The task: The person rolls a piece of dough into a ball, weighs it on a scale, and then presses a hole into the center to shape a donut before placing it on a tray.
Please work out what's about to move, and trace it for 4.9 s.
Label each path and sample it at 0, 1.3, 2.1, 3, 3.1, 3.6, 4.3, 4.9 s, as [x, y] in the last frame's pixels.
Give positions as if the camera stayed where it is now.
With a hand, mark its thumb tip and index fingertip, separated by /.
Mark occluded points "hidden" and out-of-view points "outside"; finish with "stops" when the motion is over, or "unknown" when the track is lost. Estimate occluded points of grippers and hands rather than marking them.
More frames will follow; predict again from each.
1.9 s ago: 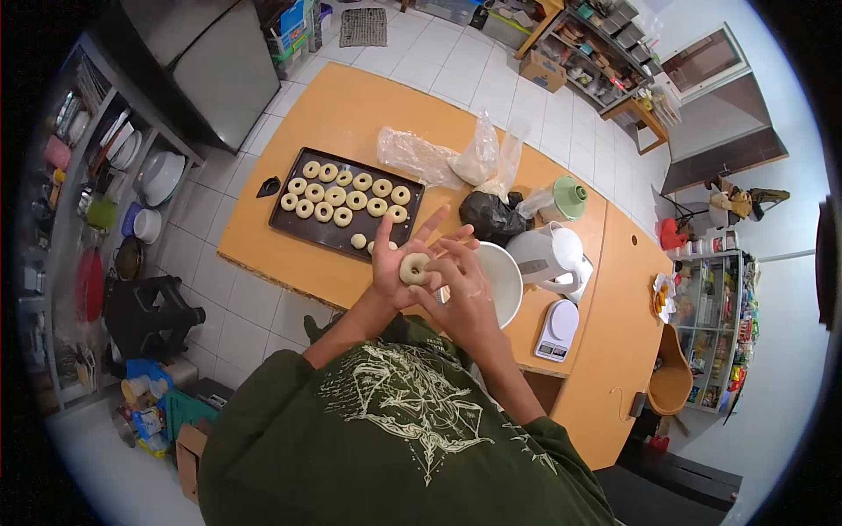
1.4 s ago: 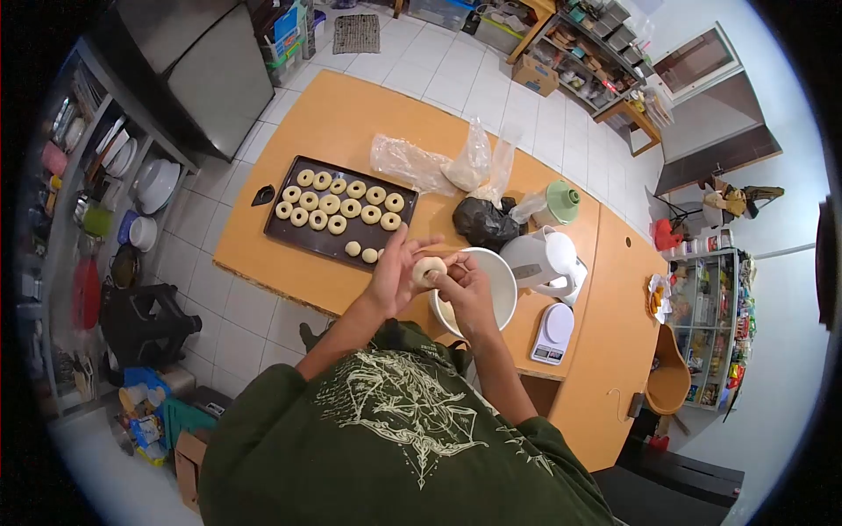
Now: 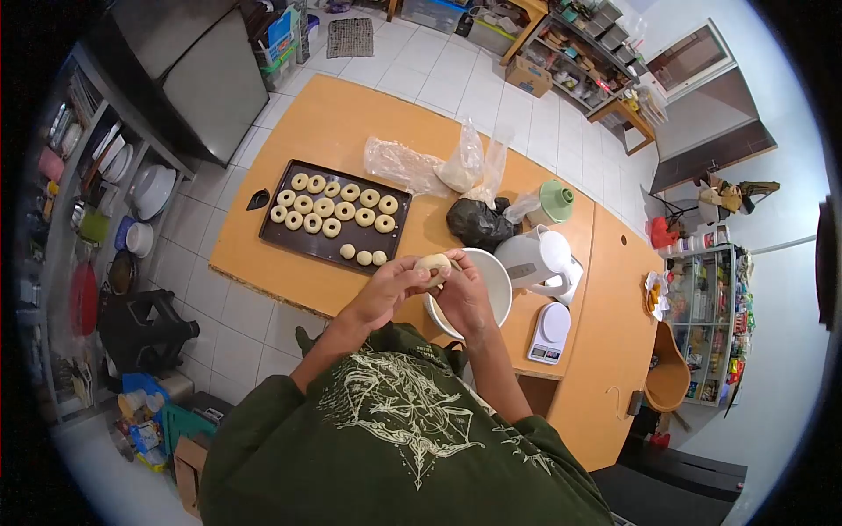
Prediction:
left hand: [421, 265]/[437, 263] [404, 249]/[427, 258] [402, 248]/[427, 258] [408, 253]/[426, 258] [411, 255]/[428, 260] [402, 249]/[430, 256] [411, 254]/[421, 249] [426, 270]/[431, 263]
right hand: [444, 266]/[446, 253] [435, 260]/[430, 250] [432, 265]/[425, 254] [426, 266]/[421, 256] [431, 264]/[426, 256] [433, 265]/[424, 264] [440, 263]/[434, 256] [440, 263]/[433, 243]

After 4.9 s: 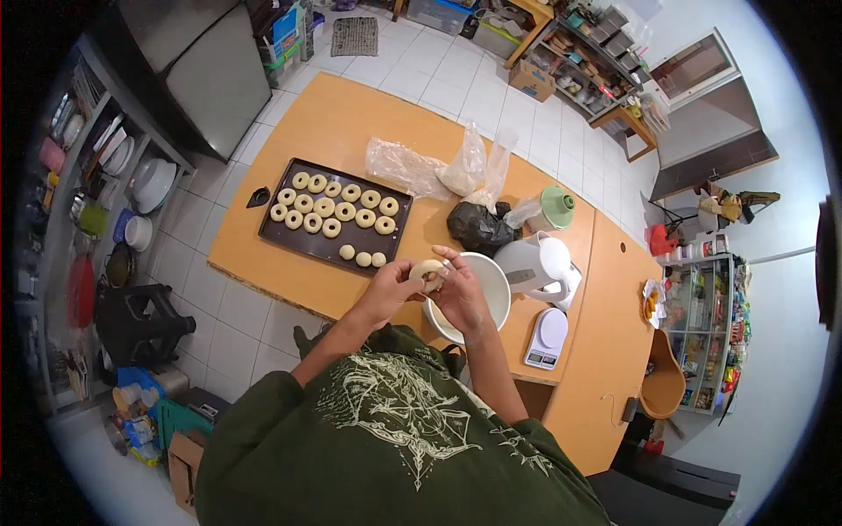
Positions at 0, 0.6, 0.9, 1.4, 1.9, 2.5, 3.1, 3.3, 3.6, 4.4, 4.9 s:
pale dough ring: [429, 274] [422, 260] [424, 267] [422, 271] [413, 265] [422, 275] [378, 256] [361, 246] [351, 234] stops
left hand: [426, 275]/[431, 267] [416, 266]/[423, 257] [416, 266]/[428, 262] [416, 269]/[427, 264] [409, 264]/[420, 262] [407, 267]/[415, 270] [369, 251]/[374, 249] [352, 243]/[355, 239] [344, 233]/[345, 230] [342, 229]/[345, 233] [342, 226]/[345, 238]
right hand: [441, 268]/[434, 247] [428, 266]/[421, 260] [432, 268]/[423, 260] [426, 273]/[417, 261] [421, 270]/[415, 264] [428, 272]/[422, 265] [383, 255]/[380, 248] [364, 241]/[362, 229] [356, 233]/[361, 223] stops

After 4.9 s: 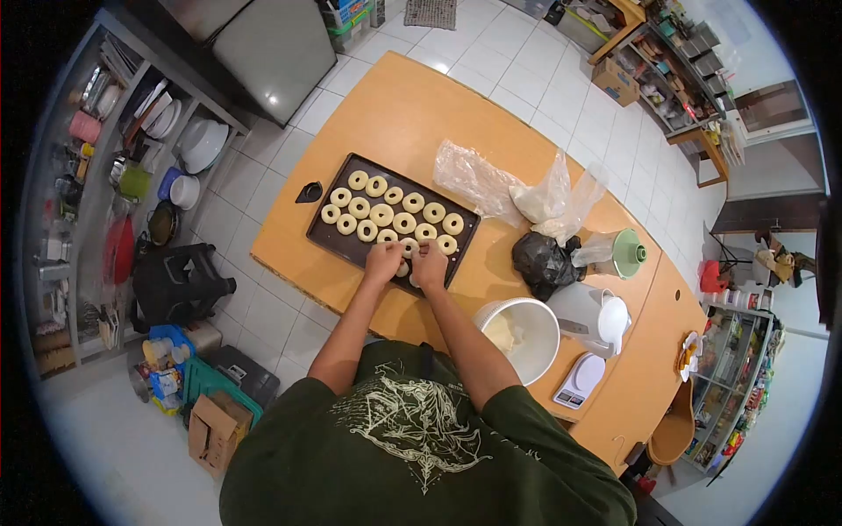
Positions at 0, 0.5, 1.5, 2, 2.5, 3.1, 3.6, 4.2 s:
left hand: [399, 241]/[401, 252] [400, 244]/[400, 249] [427, 281]/[432, 280] [507, 323]/[506, 317] [493, 347]/[515, 321] [499, 332]/[513, 312] stops
right hand: [413, 244]/[421, 239] [415, 250]/[420, 241] [464, 303]/[468, 289] [528, 341]/[536, 330] [500, 339]/[503, 330] [506, 329]/[509, 322] [510, 339]/[510, 338] [514, 351]/[517, 344]

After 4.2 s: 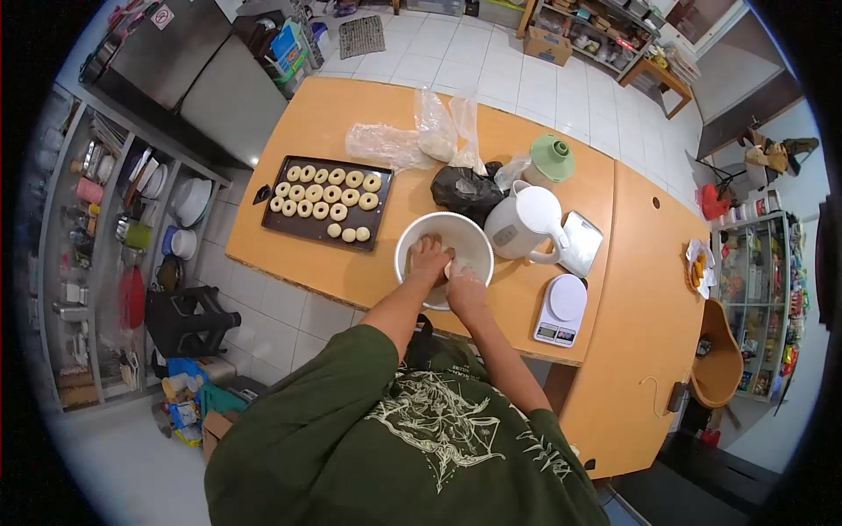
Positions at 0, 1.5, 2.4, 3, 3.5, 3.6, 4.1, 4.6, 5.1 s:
small lump of dough: hidden hidden [462, 276] [460, 279] [457, 282] [467, 281] [475, 267] [460, 262] [440, 260]
left hand: [445, 269]/[450, 251] [443, 270]/[451, 258] [453, 284]/[460, 261] [462, 288]/[469, 279] [467, 286]/[469, 272] [469, 288]/[466, 273] [459, 298]/[461, 266] [448, 245]/[468, 246] [438, 227]/[463, 233]
right hand: [452, 278]/[454, 271] [444, 278]/[452, 281] [461, 278]/[470, 269] [462, 279]/[469, 281] [455, 283]/[457, 279] [463, 281]/[460, 275] [472, 272]/[479, 259] [459, 267]/[462, 260] [447, 268]/[444, 246]

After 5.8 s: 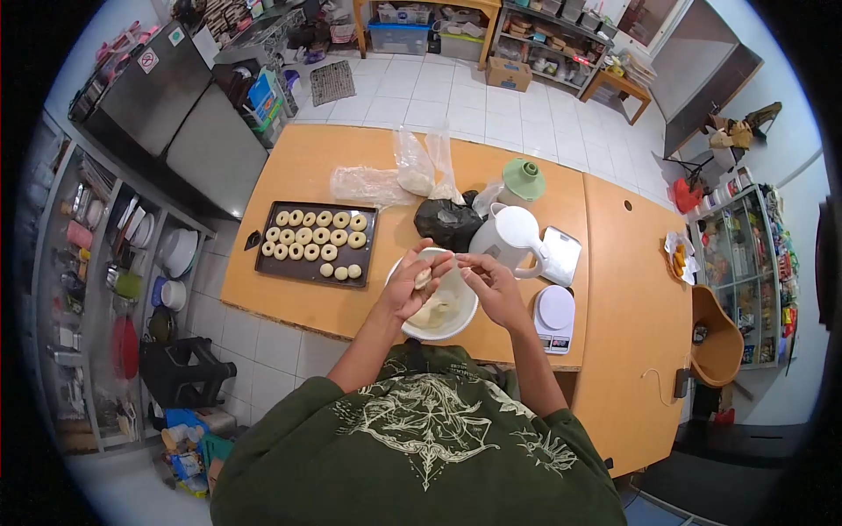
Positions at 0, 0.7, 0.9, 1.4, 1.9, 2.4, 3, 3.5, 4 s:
small lump of dough: [422, 277] [413, 281] [419, 283] [431, 281] [421, 289] [431, 295] [444, 302] hidden hidden
left hand: [425, 246]/[429, 241] [407, 254]/[422, 258] [420, 250]/[433, 252] [419, 250]/[433, 251] [418, 250]/[428, 263] [429, 260]/[442, 263] [437, 268]/[460, 264] [410, 257]/[466, 257] [426, 262]/[481, 270]
right hand: [464, 271]/[459, 257] [458, 257]/[448, 250] [451, 255]/[442, 250] [459, 248]/[444, 245] [459, 248]/[439, 252] [438, 280]/[432, 256] [434, 269]/[429, 241] [402, 306]/[408, 264] [425, 291]/[439, 246]

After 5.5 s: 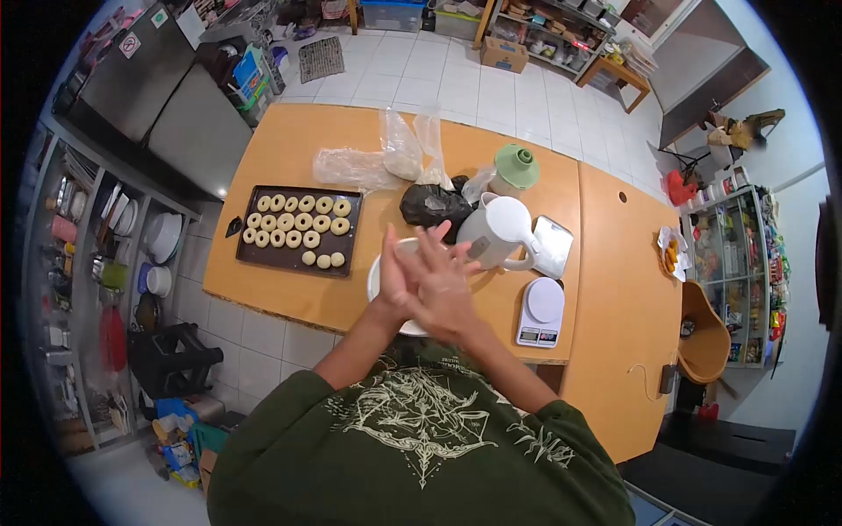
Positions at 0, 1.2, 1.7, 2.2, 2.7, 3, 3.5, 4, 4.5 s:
left hand: [391, 233]/[457, 228] [395, 229]/[458, 230] [401, 251]/[469, 250] [409, 238]/[465, 241] [419, 257]/[477, 263] [433, 258]/[487, 264] [455, 271]/[489, 272] [457, 273]/[508, 289] [446, 274]/[506, 293]
right hand: [415, 242]/[445, 224] [397, 289]/[393, 256] [407, 273]/[422, 232] [404, 292]/[406, 253] [401, 289]/[417, 247] [405, 295]/[417, 258] [462, 294]/[477, 258] [428, 314]/[442, 273] [444, 304]/[464, 270]

